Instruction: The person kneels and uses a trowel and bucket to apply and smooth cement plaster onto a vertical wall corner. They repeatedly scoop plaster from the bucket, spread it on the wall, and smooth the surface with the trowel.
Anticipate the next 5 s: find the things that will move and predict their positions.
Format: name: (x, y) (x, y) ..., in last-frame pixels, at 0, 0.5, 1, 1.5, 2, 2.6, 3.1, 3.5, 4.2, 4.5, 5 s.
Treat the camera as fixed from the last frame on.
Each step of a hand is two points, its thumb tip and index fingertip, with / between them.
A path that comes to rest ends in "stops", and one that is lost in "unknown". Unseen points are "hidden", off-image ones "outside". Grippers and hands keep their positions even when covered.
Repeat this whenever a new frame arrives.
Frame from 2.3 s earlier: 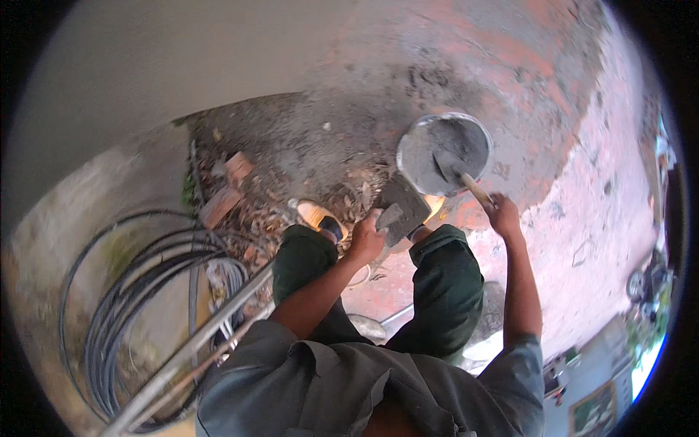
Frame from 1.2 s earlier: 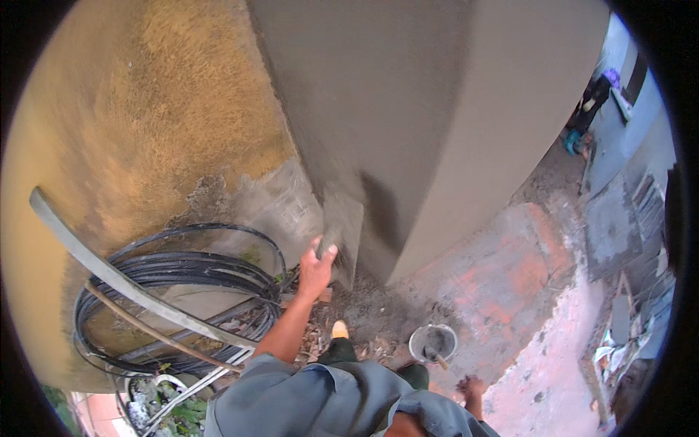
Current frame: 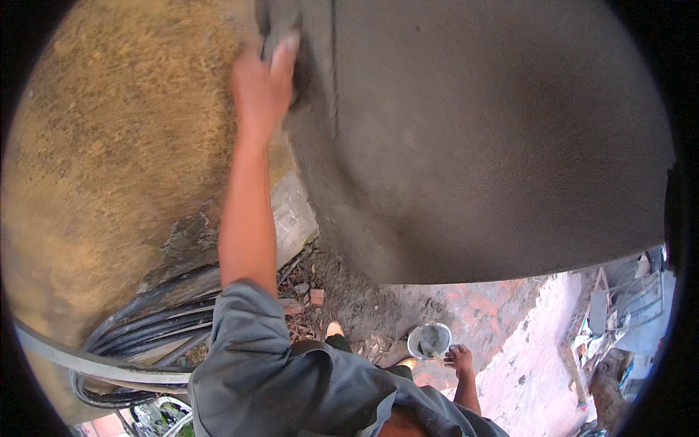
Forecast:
rectangular plastering float: (297, 49) (391, 164) (393, 207) (315, 169) (351, 174) (358, 223) (322, 188) (353, 228) hidden hidden hidden
left hand: (288, 45)/(270, 54) (382, 171)/(362, 160) (387, 197)/(377, 194) (323, 181)/(308, 173) (357, 182)/(338, 172) (364, 242)/(356, 233) (323, 198)/(313, 193) (354, 247)/(348, 244) (322, 215)/(314, 210) (336, 242)/(333, 242) (337, 230)/(335, 228)
right hand: (451, 349)/(449, 350) (445, 380)/(445, 381) (454, 366)/(453, 366) (446, 384)/(445, 384) (451, 376)/(450, 376) (445, 392)/(445, 393) (448, 380)/(448, 381) (438, 394)/(439, 395) (439, 378)/(440, 379) (443, 379)/(444, 382) (444, 363)/(445, 366)

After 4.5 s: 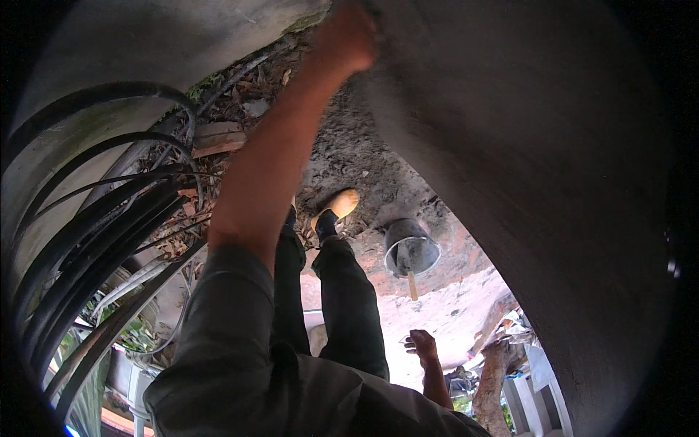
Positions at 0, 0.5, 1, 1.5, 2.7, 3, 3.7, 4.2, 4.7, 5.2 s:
rectangular plastering float: hidden hidden hidden (397, 94) (388, 91) (412, 137) (379, 117) (366, 85) (436, 111) (408, 109)
left hand: (363, 52)/(354, 48) (399, 30)/(394, 21) (344, 32)/(336, 25) (387, 108)/(387, 103) (374, 111)/(374, 105) (399, 152)/(392, 144) (368, 100)/(372, 110) (353, 63)/(355, 70) (445, 123)/(433, 107) (400, 91)/(398, 97)
right hand: (412, 333)/(410, 332) (424, 318)/(422, 317) (421, 314)/(420, 315) (424, 311)/(423, 313) (416, 305)/(414, 306) (415, 303)/(414, 305) (410, 303)/(409, 306) (408, 293)/(407, 295) (412, 301)/(410, 300) (415, 303)/(412, 302)

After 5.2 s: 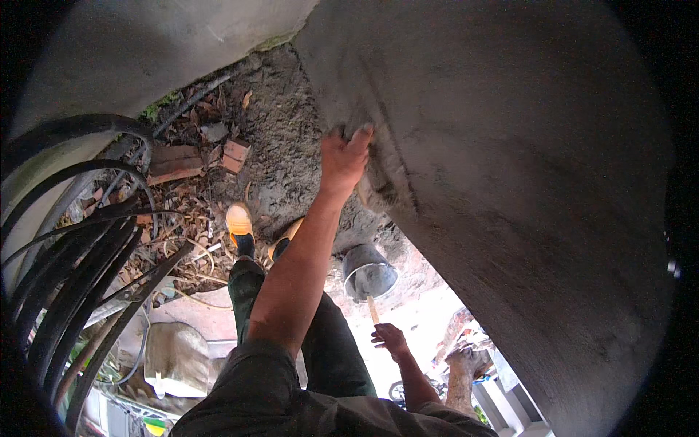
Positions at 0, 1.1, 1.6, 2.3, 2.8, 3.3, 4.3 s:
rectangular plastering float: (377, 147) hidden hidden hidden (224, 207) (286, 289) (337, 317)
right hand: (378, 328)/(375, 327) (394, 338)/(388, 334) (372, 354)/(368, 351) (373, 356)/(368, 358) (313, 394)/(318, 384) (321, 425)/(316, 423) (320, 343)/(328, 329)

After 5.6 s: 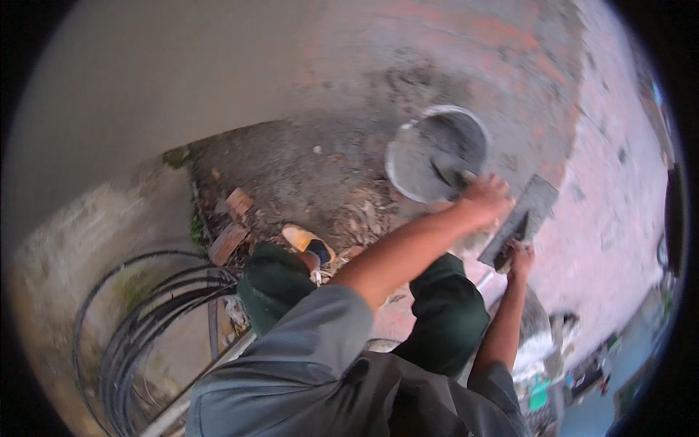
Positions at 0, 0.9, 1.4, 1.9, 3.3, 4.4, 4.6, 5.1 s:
rectangular plastering float: (520, 222) (516, 157) (508, 166) (513, 166) (508, 150) (508, 162) (506, 156) (509, 153)
pointed trowel with wooden handle: (457, 175) (391, 146) (235, 169) (237, 136) (180, 131) (223, 133) (219, 129) (205, 122)
left hand: (494, 222)/(508, 203) (325, 163)/(325, 151) (246, 195)/(251, 198) (239, 146)/(252, 149) (182, 140)/(186, 140) (227, 139)/(230, 142) (225, 136)/(228, 139) (222, 130)/(223, 131)
right hand: (512, 241)/(516, 238) (520, 179)/(523, 171) (518, 186)/(520, 180) (518, 191)/(518, 186) (517, 180)/(517, 175) (513, 190)/(516, 183) stops

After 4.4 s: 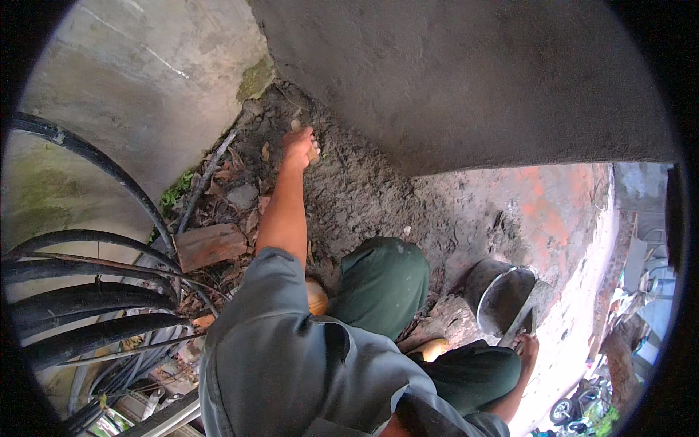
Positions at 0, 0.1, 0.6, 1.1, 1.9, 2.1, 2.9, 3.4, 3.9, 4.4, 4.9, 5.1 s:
rectangular plastering float: (525, 315) (528, 310) (529, 309) (527, 308) (528, 305) (529, 307) (527, 311) (526, 308) (526, 312) (527, 311) (529, 320) (527, 343)
pointed trowel with wooden handle: (295, 116) (298, 108) (301, 88) (297, 107) (306, 60) (289, 109) (320, 108) (323, 83) (333, 127) (345, 71) (444, 69) (484, 184)
left hand: (309, 128)/(308, 134) (314, 123)/(312, 129) (329, 116)/(326, 119) (317, 124)/(316, 130) (338, 99)/(328, 104) (308, 133)/(303, 139) (347, 130)/(343, 136) (357, 118)/(350, 124) (359, 145)/(356, 149) (385, 114)/(374, 114) (469, 133)/(454, 122) (495, 244)/(494, 222)
right hand: (521, 335)/(523, 331) (522, 332)/(525, 328) (522, 332)/(524, 328) (522, 330)/(525, 326) (521, 331)/(524, 324) (521, 332)/(523, 326) (520, 334)/(524, 330) (520, 335)/(524, 329) (518, 335)/(521, 329) (519, 330)/(518, 329) (525, 334)/(523, 333) (515, 357)/(514, 355)

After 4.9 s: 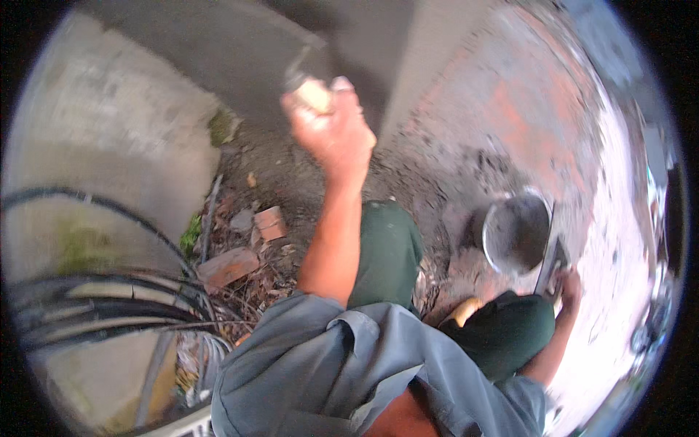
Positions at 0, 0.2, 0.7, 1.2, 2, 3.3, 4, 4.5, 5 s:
rectangular plastering float: (555, 249) (563, 276) (509, 282) (509, 282) (509, 282) (509, 282) (509, 282) (509, 282) hidden
pointed trowel with wooden handle: (286, 60) (352, 117) (498, 223) (478, 191) (470, 234) (256, 162) (255, 125) (241, 112) (220, 91)
gray plaster bucket: (514, 233) (514, 233) (514, 233) (498, 211) (491, 202) (515, 226) (517, 228) (515, 226) (513, 223)
left hand: (336, 89)/(320, 89) (421, 167)/(410, 148) (471, 223)/(469, 208) (453, 189)/(444, 177) (449, 251)/(436, 241) (281, 193)/(279, 197) (279, 133)/(274, 139) (264, 122)/(262, 126) (241, 99)/(240, 104)
right hand: (561, 268)/(558, 268) (560, 296)/(559, 295) (518, 280)/(519, 288) (536, 193)/(531, 184) (522, 170)/(518, 162) (550, 226)/(542, 222) (552, 230)/(547, 228) (549, 228)/(542, 225) (548, 227)/(542, 225)

